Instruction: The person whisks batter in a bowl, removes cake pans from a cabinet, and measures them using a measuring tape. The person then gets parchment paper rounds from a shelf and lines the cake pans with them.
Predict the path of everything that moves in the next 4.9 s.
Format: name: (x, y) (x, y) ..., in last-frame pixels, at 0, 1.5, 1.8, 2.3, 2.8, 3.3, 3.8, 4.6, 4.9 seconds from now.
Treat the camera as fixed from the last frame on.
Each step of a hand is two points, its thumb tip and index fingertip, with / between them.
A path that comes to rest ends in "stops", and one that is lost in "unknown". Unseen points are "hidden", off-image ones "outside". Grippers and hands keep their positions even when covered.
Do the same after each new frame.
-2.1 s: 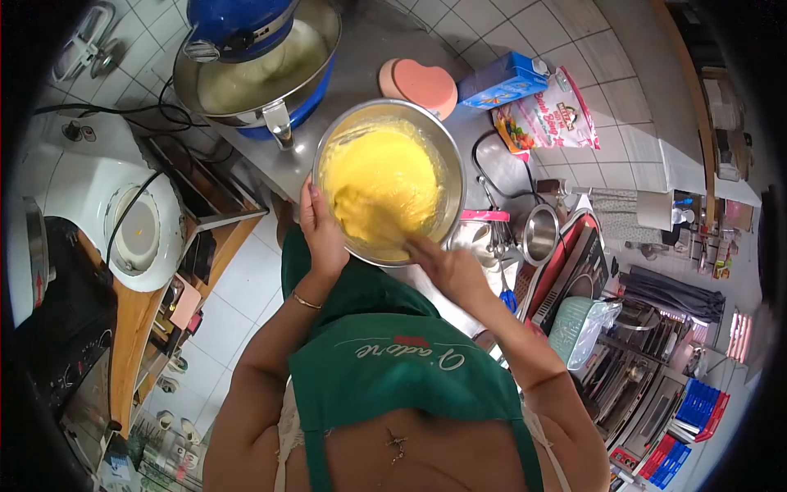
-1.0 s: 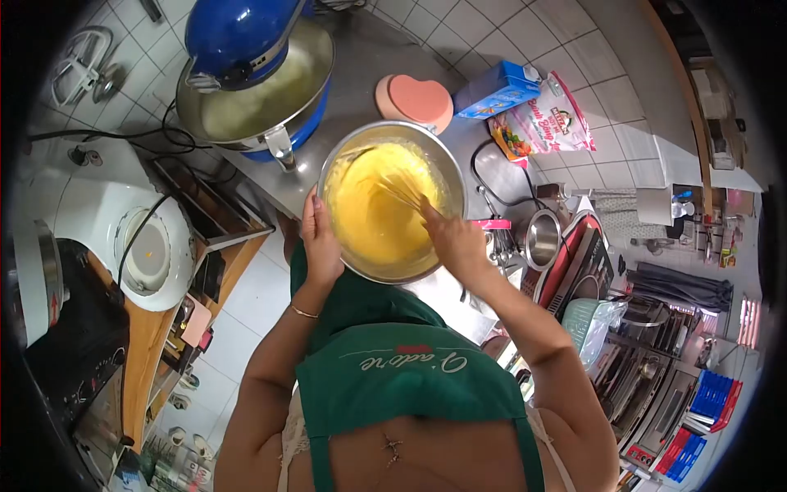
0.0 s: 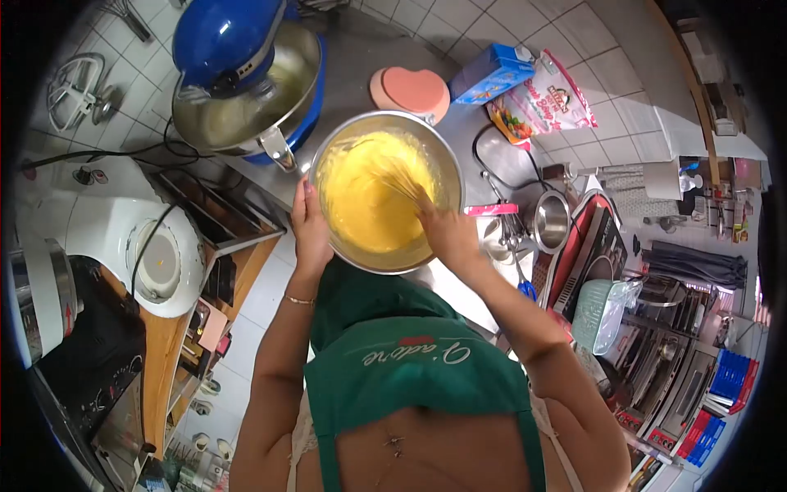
steel mixing bowl of yellow batter: (386, 192) (388, 195) (394, 200) (403, 200) (409, 195) stops
wire hand whisk: (413, 192) (401, 249) (389, 232) (392, 229) (405, 204) (406, 205) (408, 186) (409, 214) (430, 194)
left hand: (309, 185)/(318, 169) (310, 196)/(319, 179) (316, 200)/(323, 183) (325, 193)/(335, 178) (333, 188)/(341, 172) (327, 206)/(330, 188) (330, 203)/(330, 185) (332, 197)/(339, 178) (330, 189)/(335, 171)
right hand: (415, 227)/(427, 192) (416, 272)/(399, 246) (426, 265)/(412, 242) (418, 252)/(411, 226) (413, 234)/(415, 213) (408, 222)/(412, 218) (411, 217)/(414, 210) (429, 239)/(418, 220) (445, 235)/(436, 219)

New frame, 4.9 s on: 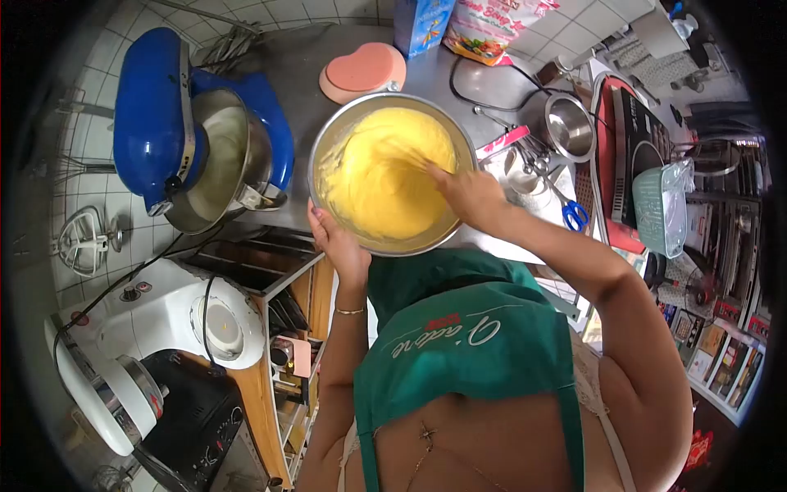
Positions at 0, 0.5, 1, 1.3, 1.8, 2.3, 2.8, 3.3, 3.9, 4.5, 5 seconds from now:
wire hand whisk: (418, 161) (388, 172) (398, 197) (401, 187) (397, 195) (403, 218) (445, 182) (434, 195) (460, 191) (421, 219) (426, 189)
left hand: (317, 207)/(318, 187) (316, 200)/(319, 182) (318, 210)/(320, 190) (316, 211)/(319, 192) (319, 216)/(320, 198) (323, 231)/(320, 215) (321, 225)/(318, 206) (321, 222)/(319, 204) (319, 223)/(313, 207) (327, 218)/(324, 202) (326, 216)/(325, 200)
right hand: (450, 195)/(438, 181) (414, 186)/(391, 169) (425, 213)/(415, 200) (434, 197)/(416, 184) (429, 205)/(414, 183) (433, 233)/(422, 205) (474, 204)/(472, 189) (469, 206)/(460, 192) (507, 202)/(493, 187) (453, 233)/(443, 216) (445, 215)/(424, 196)

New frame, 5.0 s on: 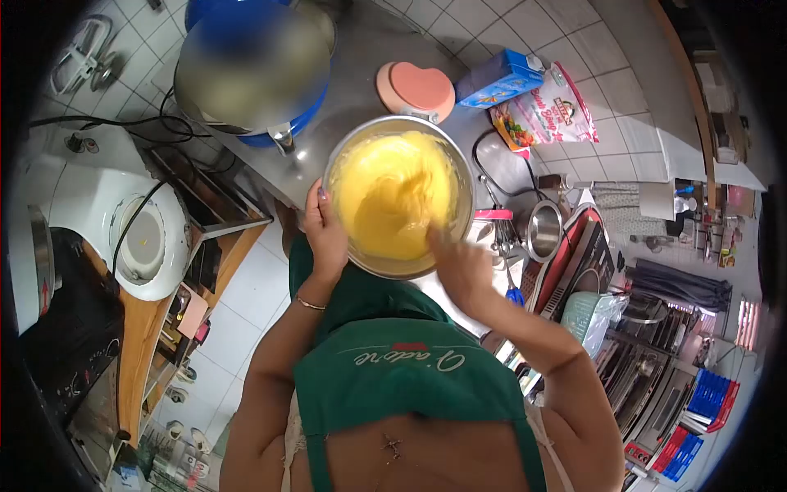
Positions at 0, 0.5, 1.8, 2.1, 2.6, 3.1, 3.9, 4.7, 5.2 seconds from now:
steel mixing bowl of yellow batter: (398, 197) (395, 196) (398, 173) stops
wire hand whisk: (425, 219) (418, 218) (395, 193) (405, 205) (393, 209) (453, 137) (404, 199) (423, 210) (306, 458)
left hand: (325, 190)/(329, 176) (317, 200)/(320, 184) (329, 196)/(317, 176) (322, 196)/(314, 175) (323, 197)/(313, 179) (319, 196)/(315, 180) (332, 203)/(324, 185) (318, 231)/(313, 208) (220, 420)/(220, 415)
right hand: (429, 249)/(420, 224) (429, 252)/(431, 224) (396, 214)/(400, 188) (412, 235)/(408, 203) (401, 238)/(395, 210) (486, 160)/(465, 141) (425, 232)/(416, 201) (447, 230)/(445, 205) (204, 411)/(177, 404)

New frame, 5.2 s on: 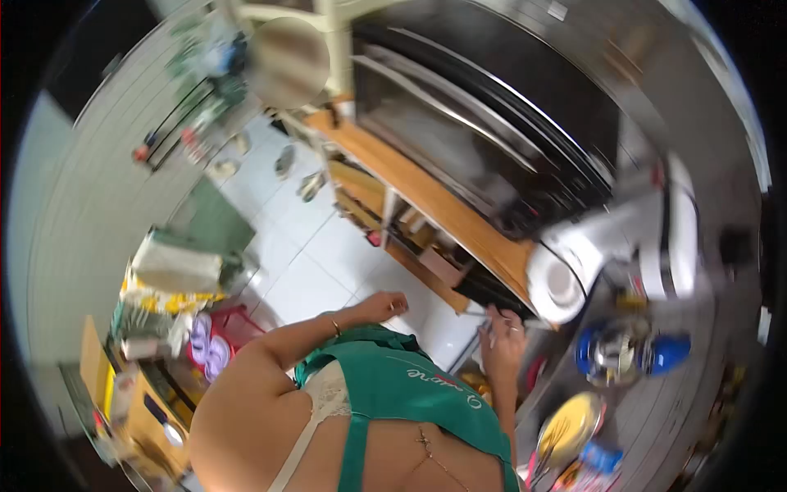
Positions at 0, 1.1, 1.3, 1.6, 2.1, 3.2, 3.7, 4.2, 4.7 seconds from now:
gray sneaker: (285, 161) (285, 161) (285, 161) (285, 161) (285, 161) (263, 139) hidden hidden hidden
gray sneaker: (312, 186) (312, 186) (312, 186) (312, 186) (302, 165) (274, 139) hidden hidden hidden
left translucent cabinet door: hidden (299, 115) (299, 115) (299, 115) (299, 115) (299, 115) (299, 115) (293, 109) (268, 120)
right translucent cabinet door: hidden (322, 128) (322, 128) (322, 128) (322, 128) (322, 128) (322, 128) (320, 128) (312, 150)
left hand: (405, 310)/(404, 308) (218, 151)/(220, 154) (247, 145)/(247, 148) (287, 171)/(287, 172) (289, 172)/(288, 171) (268, 149)/(265, 147) (281, 130)/(279, 124) (296, 118)/(301, 118) (258, 137)/(255, 131)
right hand: (479, 332)/(495, 310) (231, 133)/(233, 131) (273, 159)/(279, 153) (296, 177)/(304, 171) (304, 177)/(312, 170) (299, 177)/(306, 169) (296, 171)/(303, 162) (300, 127)/(305, 125) (292, 165)/(296, 168)

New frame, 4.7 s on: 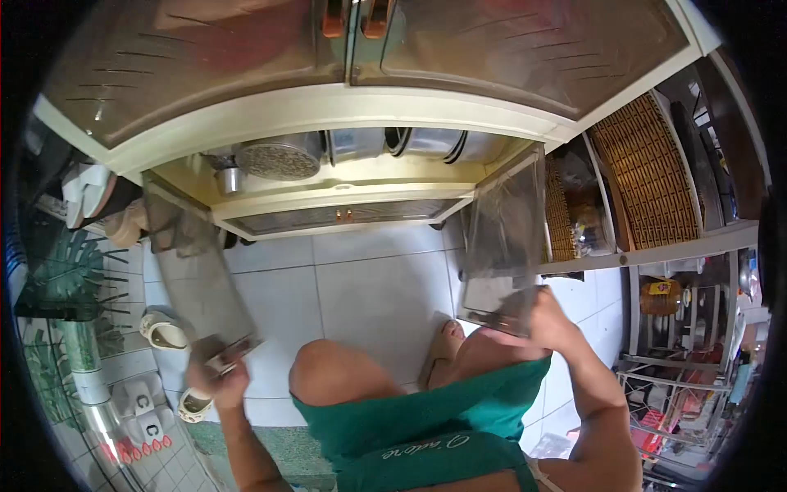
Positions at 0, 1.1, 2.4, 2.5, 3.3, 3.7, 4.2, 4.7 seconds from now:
left translucent cabinet door: (197, 271) (165, 276) stops
right translucent cabinet door: (504, 244) (536, 237) stops
stack of large round cake pans: (424, 143) (398, 164) (402, 172) (401, 171) (411, 234) (375, 287) (359, 358) (378, 349)
small round metal cake pan: hidden hidden hidden hidden hidden (379, 318) (352, 386) (378, 353)
nested medium round cake pans: hidden hidden hidden hidden hidden (369, 264) (373, 348) (394, 382)
left hand: (234, 345)/(208, 340) (379, 160)/(375, 164) (340, 200)/(356, 175) (338, 200)/(353, 178) (343, 272)/(369, 263) (372, 378)/(374, 375) (318, 415)/(326, 405) (355, 381)/(325, 344)
right hand: (490, 332)/(499, 322) (494, 311)/(509, 287) (437, 214)/(405, 184) (434, 216)/(402, 187) (415, 346)/(396, 324) (475, 229)/(456, 213) (390, 294)/(390, 277) (437, 298)/(419, 278)

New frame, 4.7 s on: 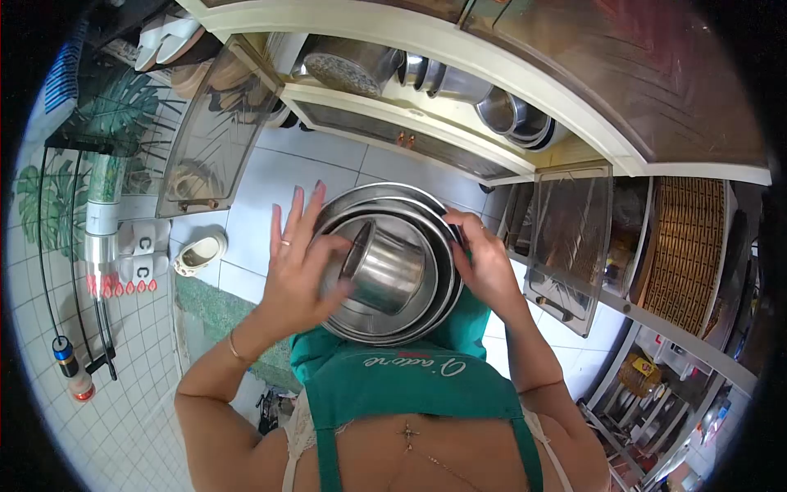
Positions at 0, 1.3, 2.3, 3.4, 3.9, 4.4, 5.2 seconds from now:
stack of large round cake pans: (385, 263) (358, 263) stops
nested medium round cake pans: (384, 301) (371, 255) (241, 185) (416, 117) (440, 87) (419, 127) (296, 92)
left hand: (351, 282)/(342, 237) (394, 359)/(376, 319) (227, 238)/(214, 211) (421, 167)/(417, 142) (445, 120)/(443, 109) (389, 177)/(392, 167) (296, 135)/(302, 125)
right hand: (456, 246)/(449, 220) (437, 340)/(430, 331) (504, 90)/(523, 72) (507, 89)/(484, 75) (486, 100)/(486, 75) (469, 103)/(473, 68) (434, 65)/(416, 43)

